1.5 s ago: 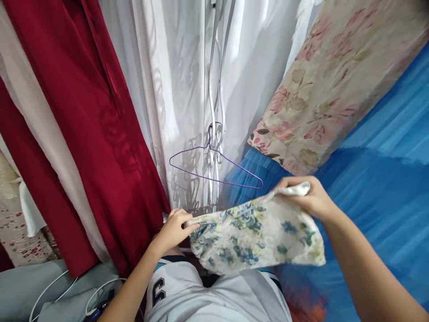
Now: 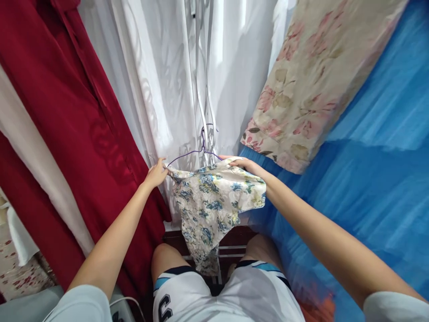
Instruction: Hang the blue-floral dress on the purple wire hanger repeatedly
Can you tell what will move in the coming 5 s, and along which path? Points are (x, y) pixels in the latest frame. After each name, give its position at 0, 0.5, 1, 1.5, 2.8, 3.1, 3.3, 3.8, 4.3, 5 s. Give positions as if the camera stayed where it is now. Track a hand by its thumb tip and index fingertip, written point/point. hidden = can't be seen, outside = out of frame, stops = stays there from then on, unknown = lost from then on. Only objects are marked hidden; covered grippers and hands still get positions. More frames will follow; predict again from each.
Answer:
white dress with blue floral print: (209, 204) (207, 207) (210, 210) (215, 212) (178, 255) (225, 210) (221, 210) (220, 223) (217, 219) (219, 217)
purple wire hanger: (202, 157) (203, 157) (204, 155) (204, 158) (197, 188) (240, 152) (221, 155) (220, 166) stops
left hand: (167, 172)/(168, 160) (170, 173)/(175, 159) (181, 157)/(186, 154) (173, 167)/(175, 169) (234, 167)/(234, 164) (179, 175)/(196, 177) (194, 203)/(190, 196) (198, 236)/(196, 229) (200, 243)/(194, 233) (232, 257)/(235, 248)
right hand: (230, 165)/(220, 156) (230, 165)/(219, 157) (236, 171)/(231, 171) (264, 168)/(255, 170) (227, 219)/(231, 175) (257, 181)/(262, 151) (248, 178)/(246, 146) (264, 195)/(260, 189) (221, 237)/(226, 250) (229, 199)/(233, 212)

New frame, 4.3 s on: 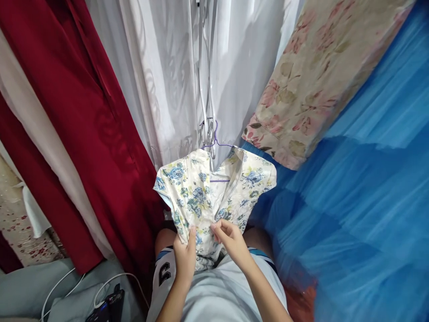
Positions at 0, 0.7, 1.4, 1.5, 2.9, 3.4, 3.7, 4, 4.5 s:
white dress with blue floral print: (211, 207) (213, 206) (215, 209) (215, 209) (236, 218) (243, 241) (232, 235) (212, 213) (207, 203)
left hand: (194, 228)/(189, 220) (222, 243)/(226, 235) (219, 163)/(221, 166) (219, 159)/(221, 162) (237, 187)/(238, 187) (222, 236)/(219, 237) (185, 233)/(183, 234) (164, 195)/(170, 195) (179, 156)/(182, 158)
right hand: (213, 224)/(217, 235) (222, 189)/(225, 201) (220, 165)/(222, 173) (219, 168)/(222, 176) (242, 196)/(229, 204) (245, 211)/(248, 218) (255, 196)/(255, 196) (235, 178)/(241, 183) (232, 180)/(233, 184)

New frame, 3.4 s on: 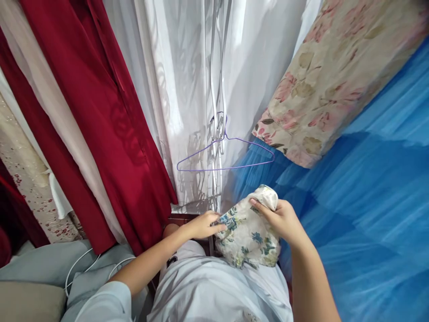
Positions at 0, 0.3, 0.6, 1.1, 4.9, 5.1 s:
white dress with blue floral print: (249, 234) (239, 227) (219, 206) (215, 197) (207, 196) (209, 198)
left hand: (229, 229)/(226, 230) (193, 223)/(191, 224) (174, 187)/(179, 187) (188, 150)/(191, 153) (194, 208)/(203, 207) (205, 221)/(200, 212)
right hand: (253, 206)/(255, 213) (264, 192)/(264, 192) (244, 174)/(250, 179) (241, 176)/(241, 180) (221, 214)/(221, 212) (215, 209)/(217, 219)

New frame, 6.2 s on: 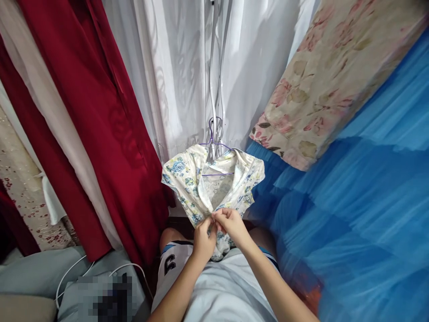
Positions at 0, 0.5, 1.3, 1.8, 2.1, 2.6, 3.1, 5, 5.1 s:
white dress with blue floral print: (211, 199) (215, 197) (212, 194) (229, 211) (221, 226) (250, 219) (215, 207) (218, 195) (208, 210)
purple wire hanger: (213, 157) (213, 157) (213, 157) (213, 157) (213, 157) (213, 157) (213, 157) (193, 140) (180, 148)
left hand: (216, 227)/(219, 225) (215, 213)/(216, 215) (172, 137)/(176, 141) (215, 188)/(213, 194) (240, 191)/(243, 190) (222, 220)/(211, 219) (193, 195)/(185, 199) (189, 145)/(188, 151) (187, 144)/(187, 153)
right hand: (212, 212)/(218, 223) (211, 159)/(214, 166) (213, 183)/(220, 188) (216, 212)/(219, 211) (220, 206)/(216, 203) (277, 193)/(288, 196) (230, 153)/(236, 158) (258, 143)/(255, 158) (238, 169)/(230, 179)

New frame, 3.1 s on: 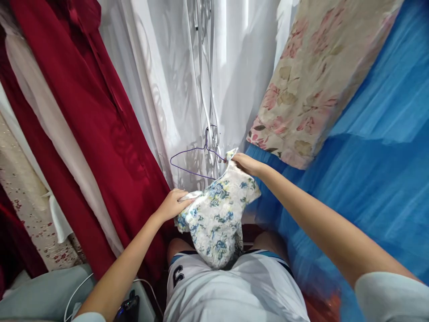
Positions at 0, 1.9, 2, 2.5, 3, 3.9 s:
white dress with blue floral print: (218, 213) (219, 201) (211, 217) (185, 235) (218, 206) (221, 208)
purple wire hanger: (204, 161) (189, 150) (178, 158) (200, 188) (224, 157) (221, 159)
left hand: (194, 203)/(187, 208) (187, 154)/(187, 160) (185, 153)/(186, 162) (226, 162)/(228, 165) unknown
right hand: (227, 158)/(233, 163) (250, 148)/(250, 162) (232, 176)/(227, 185) (235, 201)/(231, 170) (255, 174)/(245, 148) (225, 218)/(227, 225)

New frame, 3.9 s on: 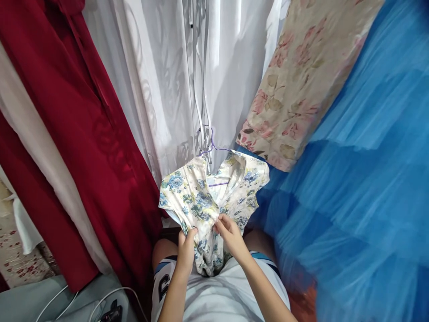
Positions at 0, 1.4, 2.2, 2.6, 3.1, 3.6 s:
white dress with blue floral print: (211, 207) (214, 202) (214, 200) (227, 208) (234, 231) (238, 259)
left hand: (195, 228)/(193, 223) (222, 234)/(225, 232) (161, 156)/(163, 157) (191, 200)/(190, 207) (235, 206)/(239, 208) (222, 252)/(215, 260)
right hand: (216, 218)/(217, 224) (218, 162)/(218, 169) (213, 191)/(217, 197) (231, 203)/(233, 212) (240, 203)/(229, 212) (251, 251)/(247, 244)

